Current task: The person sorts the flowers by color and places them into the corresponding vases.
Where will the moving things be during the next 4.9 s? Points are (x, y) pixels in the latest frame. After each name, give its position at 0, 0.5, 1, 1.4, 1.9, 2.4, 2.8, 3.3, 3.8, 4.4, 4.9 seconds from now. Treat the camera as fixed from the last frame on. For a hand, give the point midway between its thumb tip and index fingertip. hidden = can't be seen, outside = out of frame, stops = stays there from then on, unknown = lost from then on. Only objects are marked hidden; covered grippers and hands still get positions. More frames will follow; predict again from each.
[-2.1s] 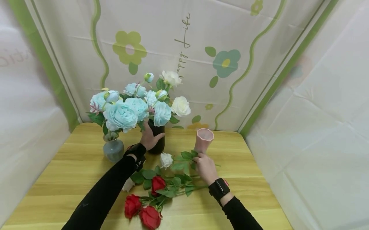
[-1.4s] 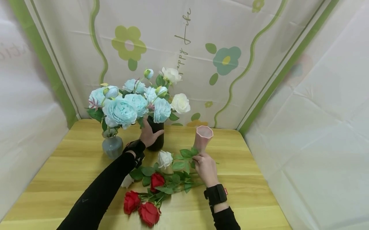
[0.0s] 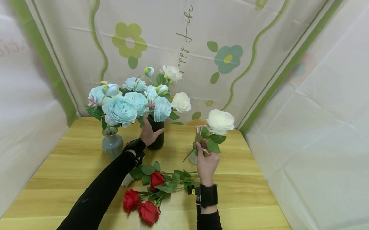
white rose: (220, 122) (240, 134) (235, 123) (229, 122) (217, 115) (181, 104) (178, 98) (180, 105) stops
right hand: (200, 145) (203, 133) (198, 121) (196, 116) (182, 113) (163, 115) (157, 114) (162, 116) (161, 144) (166, 172) (169, 173)

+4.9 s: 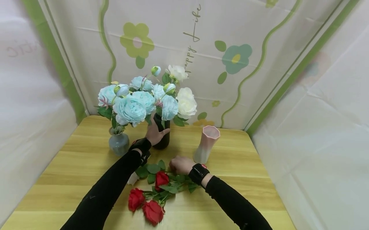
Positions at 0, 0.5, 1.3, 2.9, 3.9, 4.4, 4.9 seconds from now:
white rose: (133, 179) (136, 174) (148, 165) (167, 140) (221, 103) (225, 111) (233, 118)
right hand: (175, 173) (174, 170) (191, 163) (206, 155) (200, 147) (198, 147) unknown

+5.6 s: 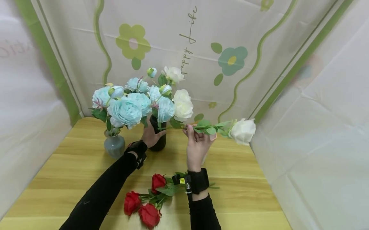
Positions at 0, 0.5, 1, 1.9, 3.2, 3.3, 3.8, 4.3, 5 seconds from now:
white rose: (242, 131) (215, 126) (182, 124) (176, 108) (171, 110) stops
left hand: (157, 122) (157, 122) (157, 122) (154, 124) (154, 125) (154, 127) (158, 143) (178, 145) (204, 134)
right hand: (192, 127) (173, 121) (166, 129) (159, 118) (179, 175) (182, 179) (188, 186) (186, 185) (185, 185)

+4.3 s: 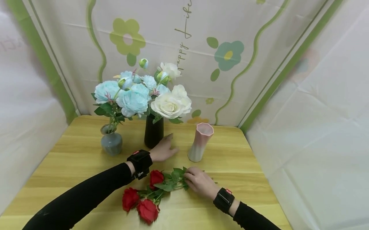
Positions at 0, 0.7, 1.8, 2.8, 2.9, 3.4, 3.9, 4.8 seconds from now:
red rose: (148, 211) (148, 211) (148, 211) (155, 211) (158, 210) (168, 201) (180, 204) (205, 182)
left hand: (176, 141) (202, 130) (204, 133) stops
right hand: (184, 181) (184, 181) (185, 180) (189, 175) (189, 174) (196, 166) (201, 167) (209, 158)

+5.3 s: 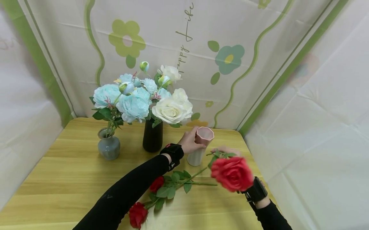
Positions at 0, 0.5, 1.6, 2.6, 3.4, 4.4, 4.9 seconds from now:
red rose: hidden hidden (261, 90) (205, 87) (216, 112) stops

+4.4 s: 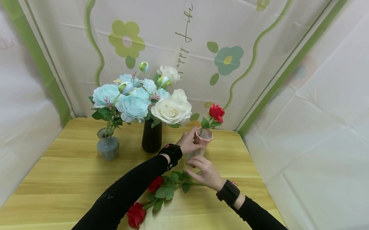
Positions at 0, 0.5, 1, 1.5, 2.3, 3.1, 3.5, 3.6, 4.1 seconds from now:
red rose: (136, 215) (136, 215) (136, 215) (137, 216) (160, 217) (177, 192) (208, 152) (220, 140) (272, 94)
right hand: (185, 170) (179, 186) (178, 187) (183, 184) (192, 174) (200, 162) (212, 154) (213, 151) (220, 136)

